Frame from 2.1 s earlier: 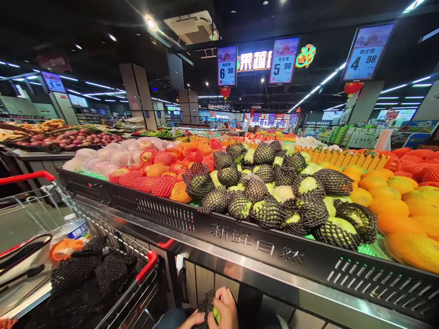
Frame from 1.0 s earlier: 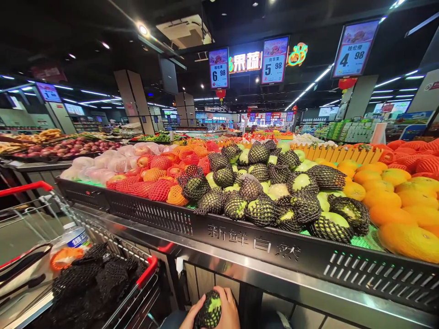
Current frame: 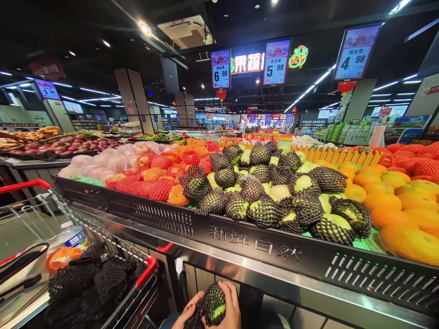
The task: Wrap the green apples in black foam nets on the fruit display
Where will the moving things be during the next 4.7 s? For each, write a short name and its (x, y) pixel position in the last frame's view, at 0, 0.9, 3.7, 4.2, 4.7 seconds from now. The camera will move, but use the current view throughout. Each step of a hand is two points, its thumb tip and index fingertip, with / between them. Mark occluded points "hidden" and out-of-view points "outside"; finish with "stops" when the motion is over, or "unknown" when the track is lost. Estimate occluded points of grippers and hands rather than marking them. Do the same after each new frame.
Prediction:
green apple: (215, 307) (205, 316) (244, 167) (240, 168) (240, 168)
black foam net: (210, 306) (204, 313) (244, 167) (240, 168) (240, 168)
black foam net: hidden hidden hidden (213, 276) (216, 313)
left hand: (195, 302)/(201, 295) (196, 300)/(199, 293) (250, 172)/(242, 157) (222, 274)/(225, 268) (217, 323)/(217, 305)
right hand: (210, 321)/(217, 285) (214, 307)/(213, 292) unknown

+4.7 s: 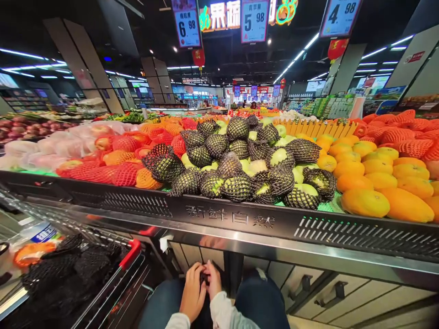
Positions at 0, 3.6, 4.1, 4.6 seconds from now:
black foam net: (204, 276) (195, 281) (197, 278) (199, 276)
left hand: (206, 283)/(205, 270) (199, 292)/(197, 285) (182, 288)/(173, 297) (203, 162)/(204, 164)

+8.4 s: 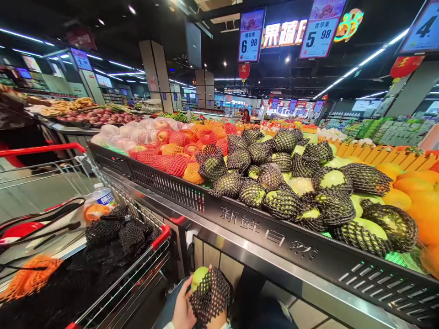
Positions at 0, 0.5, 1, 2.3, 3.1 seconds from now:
black foam net: hidden (220, 294) (212, 285) (221, 282) (225, 288)
green apple: (200, 280) (218, 292) (212, 288) (222, 283) (226, 289)
left hand: (199, 278)/(205, 274) (210, 284)/(213, 278) (204, 276)/(211, 272) (215, 277)/(225, 276) (219, 281)/(225, 282)

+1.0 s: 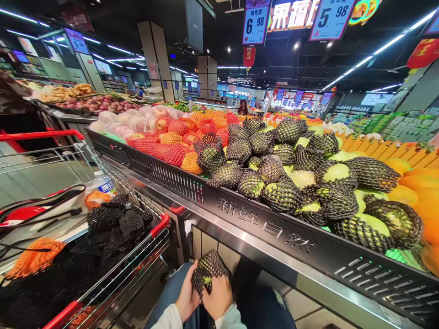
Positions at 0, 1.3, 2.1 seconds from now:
black foam net: (210, 272) (218, 270) (222, 275)
green apple: (209, 275) (219, 271) (223, 276)
left hand: (202, 264)/(209, 260) (212, 265)/(223, 264) (216, 269)/(223, 270)
right hand: (206, 284)/(204, 279) (215, 288)/(225, 256) unknown

